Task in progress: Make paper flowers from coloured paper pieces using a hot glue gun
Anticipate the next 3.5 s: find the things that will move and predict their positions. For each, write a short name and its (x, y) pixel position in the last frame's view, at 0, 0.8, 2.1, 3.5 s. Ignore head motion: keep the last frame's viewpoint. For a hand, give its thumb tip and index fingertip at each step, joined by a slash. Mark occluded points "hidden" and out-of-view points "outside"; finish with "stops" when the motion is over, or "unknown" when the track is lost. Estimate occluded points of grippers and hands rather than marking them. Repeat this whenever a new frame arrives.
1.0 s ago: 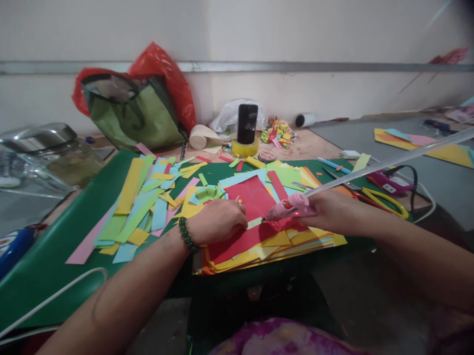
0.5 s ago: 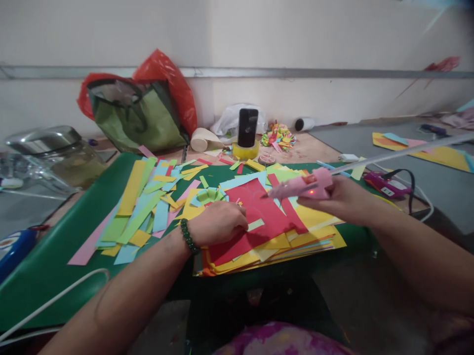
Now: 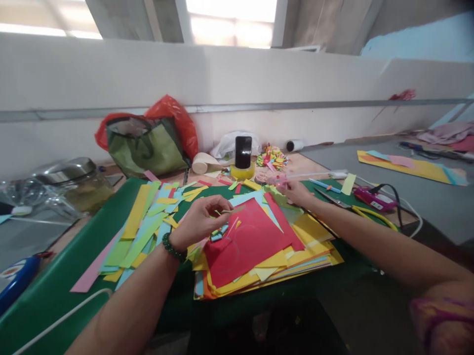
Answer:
pink hot glue gun: (282, 184) (286, 188) (292, 189) (292, 189)
left hand: (231, 215)/(227, 217) (228, 209)/(228, 211) (235, 201)/(226, 195) (239, 210)/(234, 211)
right hand: (277, 185)/(281, 193) (289, 199)/(301, 206) (233, 207)/(233, 211) (238, 207)/(240, 210)

